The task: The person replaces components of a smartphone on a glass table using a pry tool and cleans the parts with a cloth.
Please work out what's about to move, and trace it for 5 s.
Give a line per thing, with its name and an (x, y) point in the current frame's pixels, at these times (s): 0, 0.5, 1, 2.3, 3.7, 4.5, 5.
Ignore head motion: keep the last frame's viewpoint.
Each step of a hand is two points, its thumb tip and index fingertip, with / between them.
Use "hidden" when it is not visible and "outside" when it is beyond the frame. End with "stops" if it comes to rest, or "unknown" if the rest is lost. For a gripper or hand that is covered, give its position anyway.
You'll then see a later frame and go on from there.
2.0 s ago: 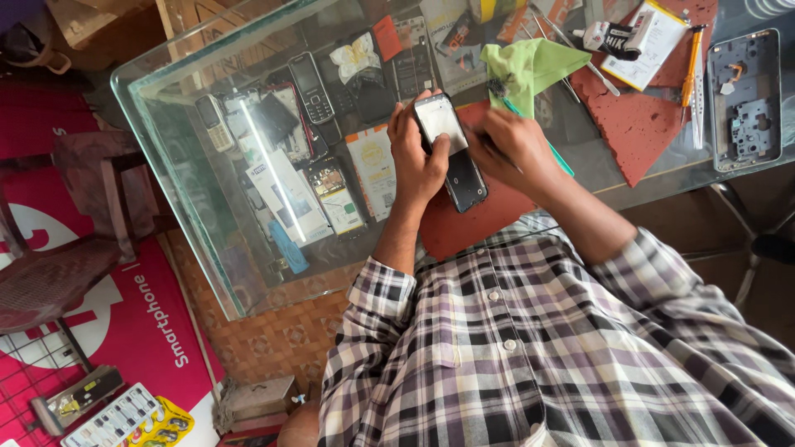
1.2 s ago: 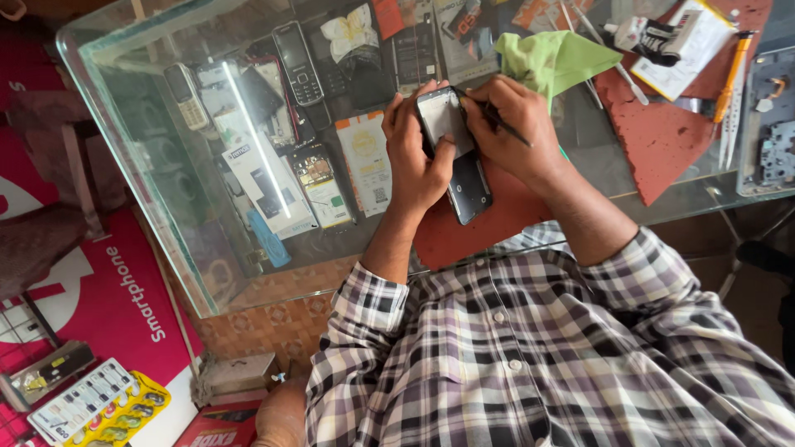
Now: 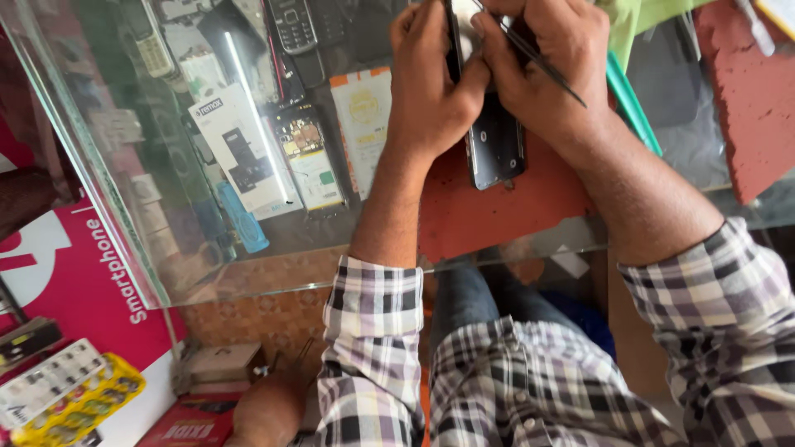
black and silver smartphone frame: (489, 89) (481, 98) (484, 95) (491, 104) (500, 105) (492, 101) (481, 119)
thin black pry tool: (532, 52) (541, 60) (528, 57) (563, 55) (583, 34) (606, 188) (622, 226)
left hand: (475, 61)/(472, 15) (473, 59)/(472, 28) (470, 60)/(471, 24) (483, 62)/outside (489, 57)/outside (482, 52)/outside (464, 88)/(422, 2)
right hand: (485, 20)/(496, 16) (493, 27)/(501, 25) (483, 26)/(488, 20) (526, 28)/(541, 35) (529, 10)/outside (557, 178)/(570, 175) (576, 195)/(593, 202)

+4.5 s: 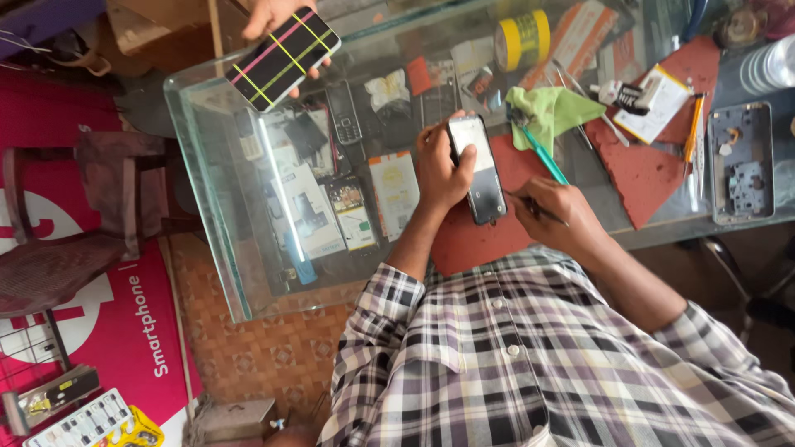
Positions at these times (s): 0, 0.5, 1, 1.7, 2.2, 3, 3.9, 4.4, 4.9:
black and silver smartphone frame: (477, 169) (477, 173) (483, 174) (483, 174) (483, 175) (482, 174) (480, 174) (480, 176) (449, 174)
thin black pry tool: (538, 207) (549, 227) (512, 142) (500, 152) (497, 154) (511, 154) (556, 231) (570, 228) (552, 209)
left hand: (471, 146)/(462, 113) (468, 160)/(449, 125) (473, 154)/(465, 120) (474, 152)/(468, 119) (474, 154)/(468, 119) (473, 153)/(467, 118) (473, 154)/(461, 122) (473, 159)/(457, 127) (410, 209)/(395, 191)
right hand: (514, 204)/(520, 202) (525, 213)/(534, 217) (491, 136)/(498, 131) (476, 148)/(479, 137) (472, 148)/(475, 139) (485, 141)/(487, 133) (531, 225)/(537, 227) (535, 223)/(536, 224) (519, 199)/(518, 202)

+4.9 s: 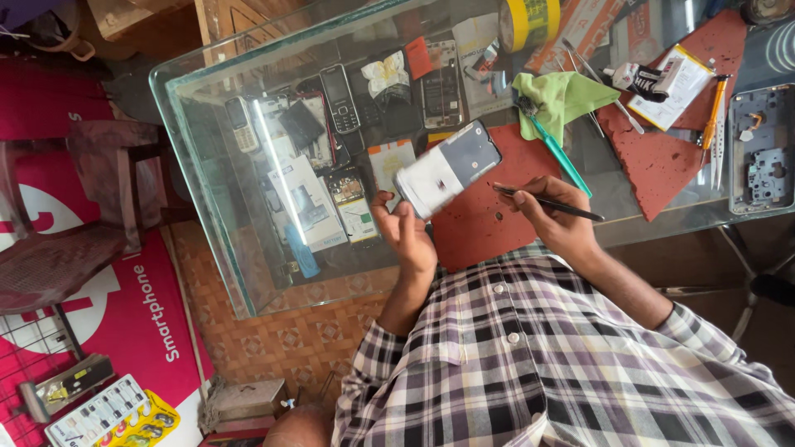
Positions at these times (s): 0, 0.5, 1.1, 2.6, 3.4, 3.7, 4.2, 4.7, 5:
black and silver smartphone frame: (447, 170) (470, 202) stops
thin black pry tool: (553, 205) (535, 188) (512, 169) (721, 156) (686, 124) (681, 133) stops
teal toothbrush: (555, 148) (555, 148) (555, 148) (555, 148) (555, 148) (550, 138) (486, 181) (497, 172) (498, 169)
left hand: (408, 207)/(392, 188) (467, 171)/(455, 169) (465, 167)/(457, 155) (466, 170)/(456, 152) (466, 168)/(460, 158) stops
right hand: (519, 194)/(518, 198) (502, 182)/(504, 178) (482, 160)/(485, 151) (713, 142)/(734, 129) (697, 105)/(700, 94) (550, 160)/(556, 137) (501, 191)/(478, 157) (507, 190)/(487, 155) (505, 192)/(485, 155)

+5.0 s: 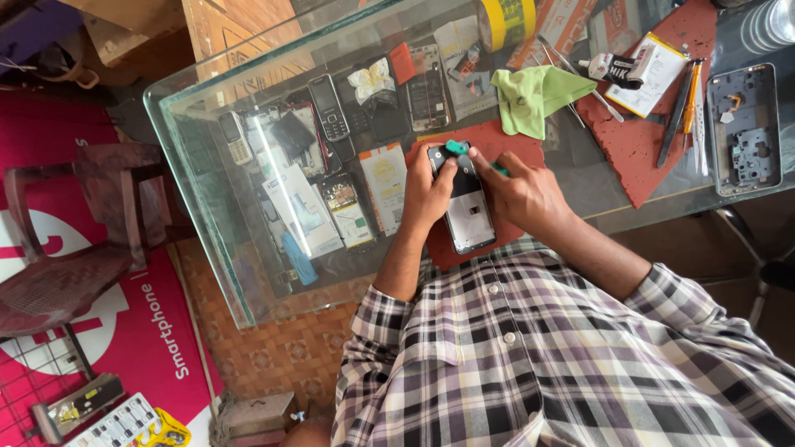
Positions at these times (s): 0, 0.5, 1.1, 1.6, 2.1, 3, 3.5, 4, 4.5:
teal toothbrush: (487, 163) (513, 206) (504, 188) (497, 171) (500, 170) (556, 248) (567, 124) stops
grimy squeeze bottle with needle tip: outside outside outside outside outside outside outside (721, 107) (568, 150)
right hand: (496, 185)/(472, 149) (527, 234)/(505, 189) (520, 221)/(501, 180) (507, 195)/(494, 157) (514, 197)/(491, 155) (572, 255)/(551, 220) unknown

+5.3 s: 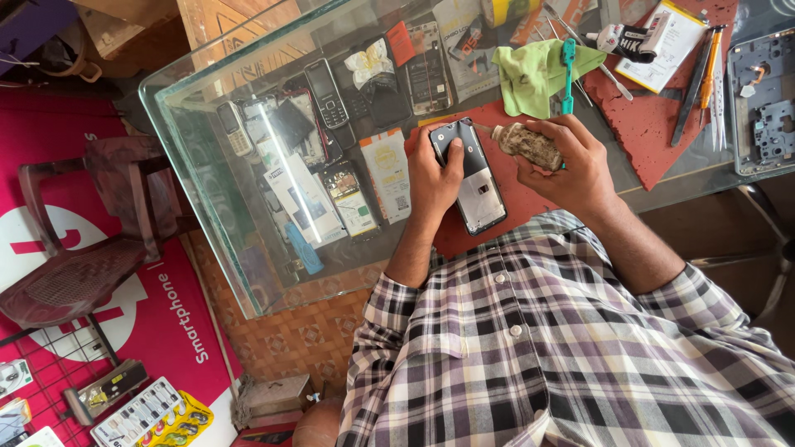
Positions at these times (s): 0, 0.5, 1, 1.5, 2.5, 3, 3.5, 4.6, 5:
black and silver smartphone frame: (468, 176) (468, 176) (450, 153) (449, 154) (450, 156) (465, 178) (466, 178) (453, 177) (453, 176)
teal toothbrush: (568, 93) (568, 93) (568, 93) (568, 93) (568, 93) (568, 93) (568, 93) (495, 143) (497, 142)
grimy squeeze bottle with needle tip: (532, 145) (543, 155) (581, 231) (554, 235) (608, 192) outside outside hidden hidden
left hand: (457, 140)/(448, 127) (456, 140)/(447, 127) (428, 132)/(418, 119) (425, 133)/(414, 121) (424, 133)/(414, 122) (453, 145)/(444, 133) (457, 143)/(446, 133) (452, 136)/(448, 133) (453, 136)/(449, 133)
right hand: (520, 157)/(532, 122) (532, 169)/(545, 134) (566, 244)/(578, 208) (544, 249)/(553, 213) (598, 196)/(619, 171) outside (710, 107)/(729, 103) (507, 158)/(480, 125) (517, 158)/(478, 129)

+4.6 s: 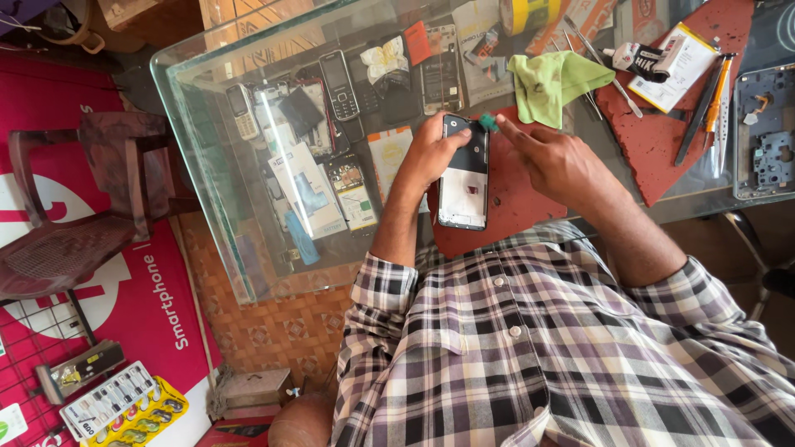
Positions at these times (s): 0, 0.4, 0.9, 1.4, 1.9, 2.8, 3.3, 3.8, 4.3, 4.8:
black and silver smartphone frame: (465, 173) (465, 172) (481, 180) (484, 173) (479, 167) (476, 168) (477, 165) (474, 153) (468, 158) (468, 160)
teal toothbrush: (517, 137) (519, 138) (510, 143) (513, 159) (519, 193) (509, 163) (519, 186) (539, 199) (508, 245) (522, 225)
left hand: (468, 132)/(464, 129) (469, 132)/(465, 129) (477, 137)/(470, 126) (478, 132)/(470, 121) (473, 126)/(465, 117) (472, 128)/(464, 117) (472, 127)/(464, 116) (459, 127)/(450, 114) (445, 139)/(431, 127) (449, 137)/(437, 125)
right hand: (522, 157)/(499, 120) (533, 157)/(497, 125) (522, 164)/(498, 120) (523, 192)/(507, 147) (531, 226)/(513, 178) (519, 200)/(502, 153) (534, 220)/(515, 170) (542, 234)/(529, 181) (525, 259)/(507, 205) (536, 254)/(516, 208)

